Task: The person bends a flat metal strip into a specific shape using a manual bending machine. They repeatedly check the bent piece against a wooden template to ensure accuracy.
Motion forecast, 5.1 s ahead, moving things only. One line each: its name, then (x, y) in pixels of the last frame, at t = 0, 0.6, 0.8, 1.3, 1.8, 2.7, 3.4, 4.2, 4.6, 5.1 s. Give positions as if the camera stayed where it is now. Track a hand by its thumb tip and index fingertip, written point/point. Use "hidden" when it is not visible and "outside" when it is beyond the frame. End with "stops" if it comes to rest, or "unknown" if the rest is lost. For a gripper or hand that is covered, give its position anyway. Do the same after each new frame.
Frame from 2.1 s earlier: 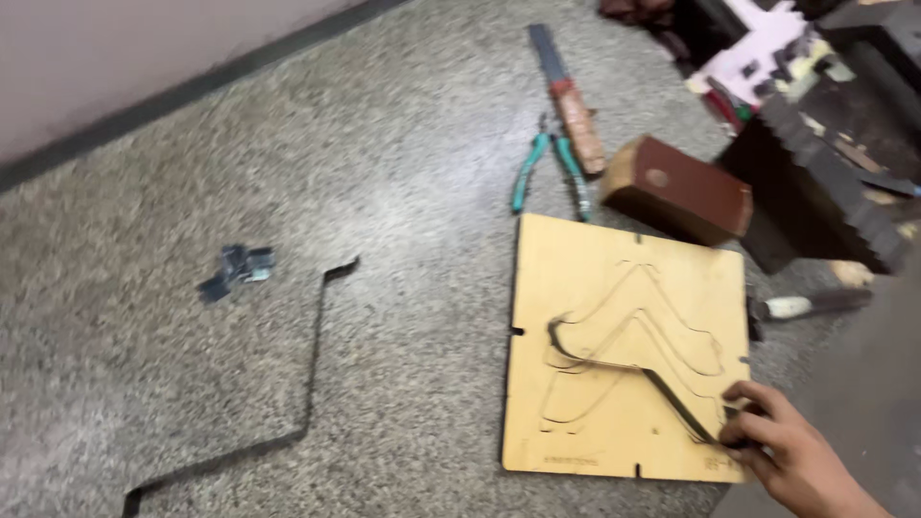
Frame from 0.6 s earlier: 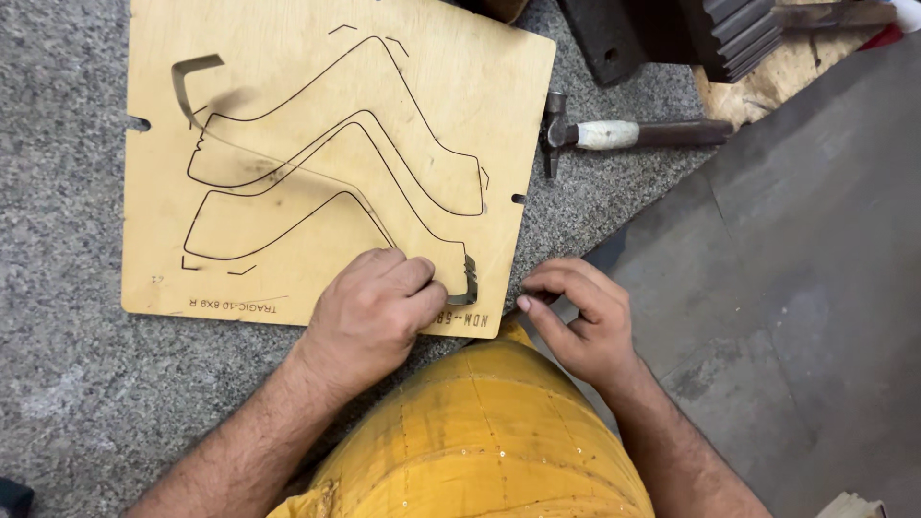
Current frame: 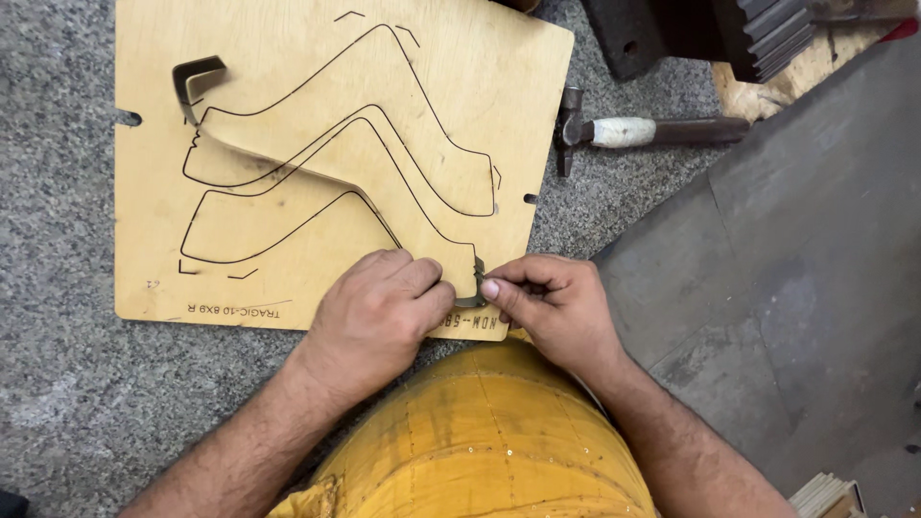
bent flat metal strip: (353, 189) (361, 194) (368, 199) (364, 202) (354, 198) (350, 196) (721, 180) outside outside outside
left hand: (438, 313)/(438, 299) (362, 242)/(393, 206) (374, 235)/(402, 214) (379, 236)/(399, 209) (313, 181)/(336, 181) (400, 272)/(398, 267) (812, 120)/(810, 82) outside outside outside
right hand: (487, 288)/(486, 283) (491, 288)/(491, 284) (492, 288)/(492, 284) (493, 289)/(492, 286) (488, 291)/(488, 289) (496, 294)/(493, 290) (911, 174)/(912, 164) outside outside outside

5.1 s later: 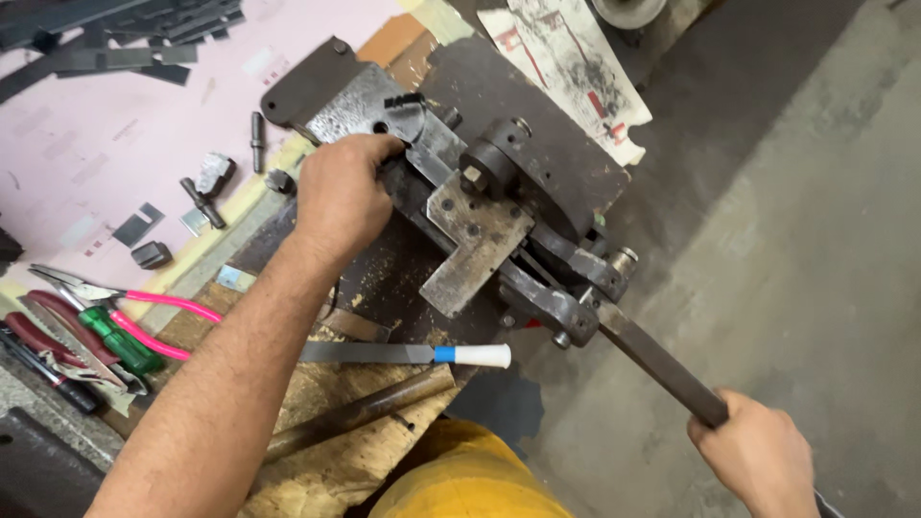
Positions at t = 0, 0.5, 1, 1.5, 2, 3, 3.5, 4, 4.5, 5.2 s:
bent flat metal strip: (340, 266) (320, 252) (311, 265) outside outside outside outside outside outside outside
long steel lever handle of the bending machine: (701, 401) (701, 405) (693, 404) (656, 398) hidden hidden hidden hidden hidden hidden
left hand: (373, 176)/(398, 143) (367, 181)/(398, 134) (366, 169)/(411, 120) outside outside outside outside outside outside outside
right hand: (694, 416)/(703, 408) (688, 417)/(693, 403) (690, 426)/(698, 414) (639, 372)/(675, 336) outside outside outside outside outside outside

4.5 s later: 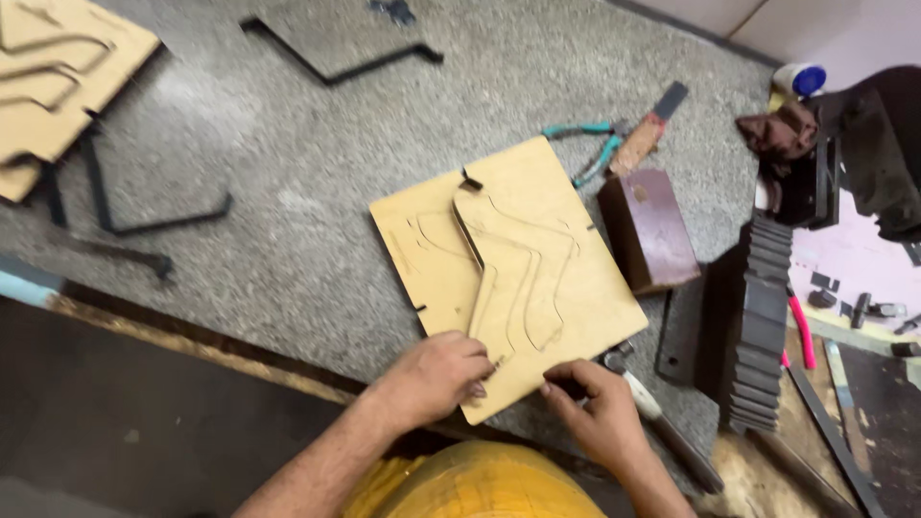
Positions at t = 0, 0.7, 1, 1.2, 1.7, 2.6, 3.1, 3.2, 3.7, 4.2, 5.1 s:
bent flat metal strip: (484, 269) (488, 263) (501, 269) (500, 268) (504, 267) (501, 266) (504, 270) (505, 269) (503, 274) (495, 268) (487, 243)
left hand: (482, 394)/(485, 374) (480, 379)/(472, 372) (478, 381)/(476, 376) (481, 382)/(475, 376) (482, 377)/(479, 374) (469, 330)/(467, 317) (487, 338)/(474, 314) (483, 329)/(474, 310) (465, 360)/(461, 353) (442, 331)/(444, 321) (501, 313)/(498, 313)
right hand: (545, 388)/(548, 374) (542, 378)/(548, 367) (535, 369)/(535, 357) (532, 366)/(532, 353) (524, 365)/(517, 346) (528, 379)/(495, 360) (528, 383)/(497, 362) (529, 385)/(498, 363) (528, 381)/(497, 365) (492, 395)/(493, 351) (499, 348)/(498, 363)

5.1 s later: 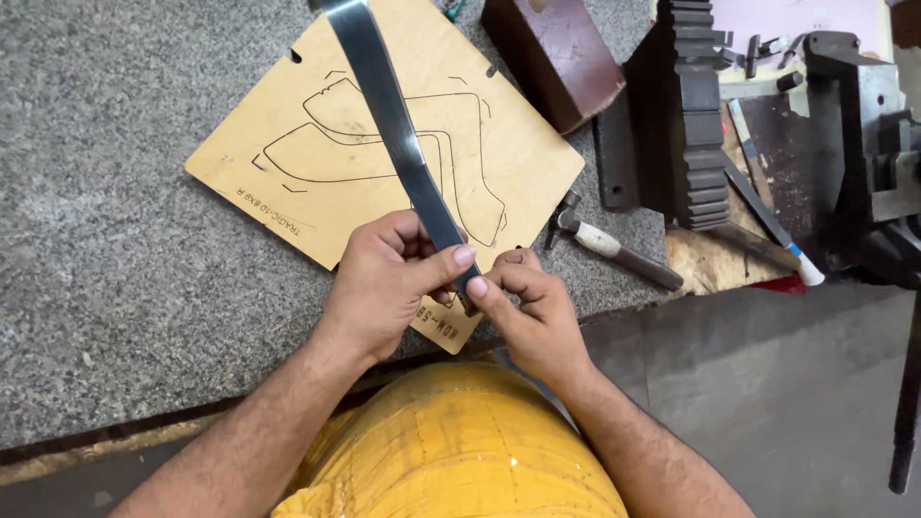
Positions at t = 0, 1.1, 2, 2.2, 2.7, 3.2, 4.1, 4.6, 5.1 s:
bent flat metal strip: (409, 161) (409, 170) (390, 194) (409, 180) (412, 178) (413, 180) stops
left hand: (466, 254)/(461, 252) (460, 266)/(454, 255) (432, 309)/(430, 287) (431, 293)/(430, 283) (428, 283)/(431, 279) (430, 281)/(432, 279) (388, 199)/(381, 175) (442, 245)/(416, 206) (417, 242)/(415, 224)
right hand: (476, 291)/(478, 304) (465, 302)/(476, 314) (526, 288)/(532, 271) (519, 300)/(525, 284) (512, 292)/(515, 280) (497, 286)/(500, 272) (464, 314)/(464, 306) stops

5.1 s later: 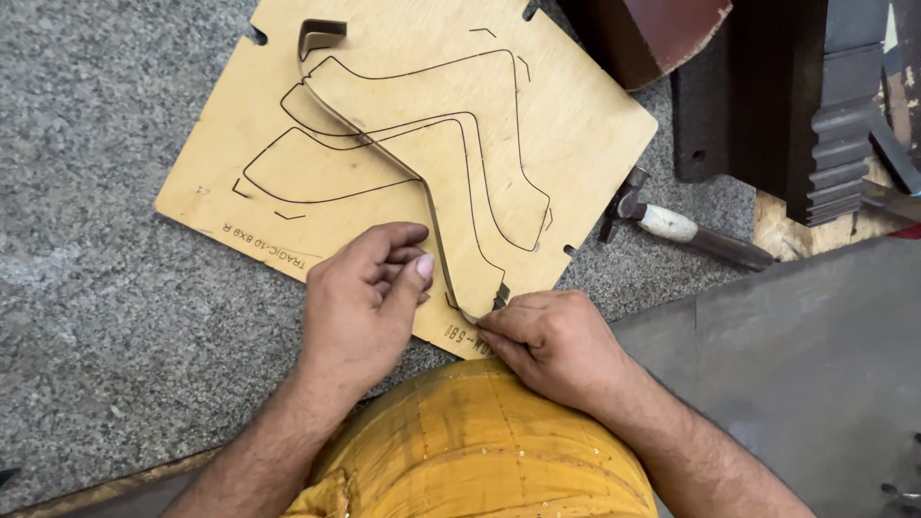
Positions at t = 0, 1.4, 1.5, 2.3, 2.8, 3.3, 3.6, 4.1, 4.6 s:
bent flat metal strip: (422, 178) (641, 253) (756, 247) outside outside (916, 91) outside (702, 135) (434, 210)
left hand: (426, 263)/(424, 233) (651, 260)/(702, 272) (782, 256)/(831, 256) outside outside outside outside (720, 135)/(718, 162) (487, 333)/(506, 288)
right hand: (483, 338)/(484, 328) (838, 301)/(869, 284) outside outside (919, 339)/(919, 346) outside outside outside (615, 350)/(623, 333)

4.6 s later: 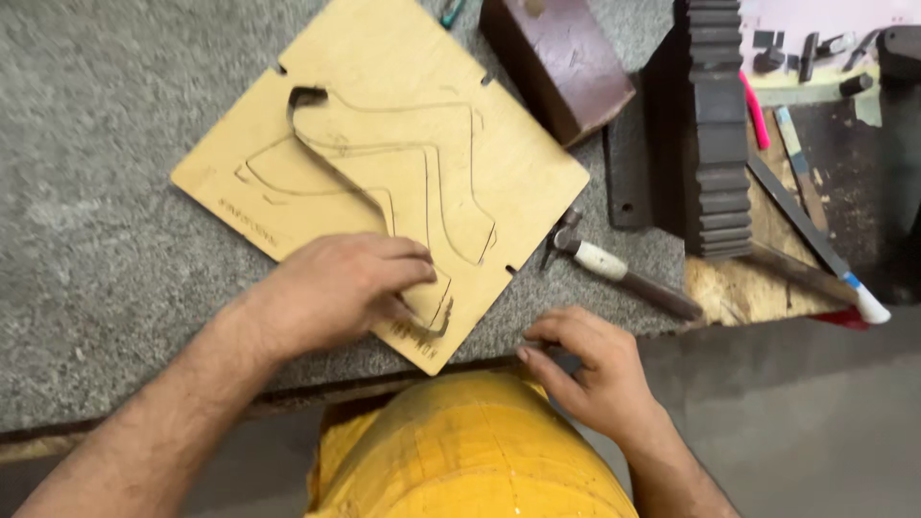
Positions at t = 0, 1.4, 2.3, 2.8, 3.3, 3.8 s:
bent flat metal strip: (374, 201) (397, 176) (394, 179) (394, 182) (395, 188) (403, 188)
left hand: (407, 315)/(430, 280) (401, 286)/(399, 288) (341, 217)/(336, 195) (409, 253)/(385, 207) (406, 242)/(396, 203) (414, 244)/(414, 200)
right hand: (523, 350)/(530, 332) (463, 313)/(469, 298) (418, 319)/(419, 306) (426, 325)/(420, 311) (424, 327)/(422, 316) (443, 349)/(434, 306)

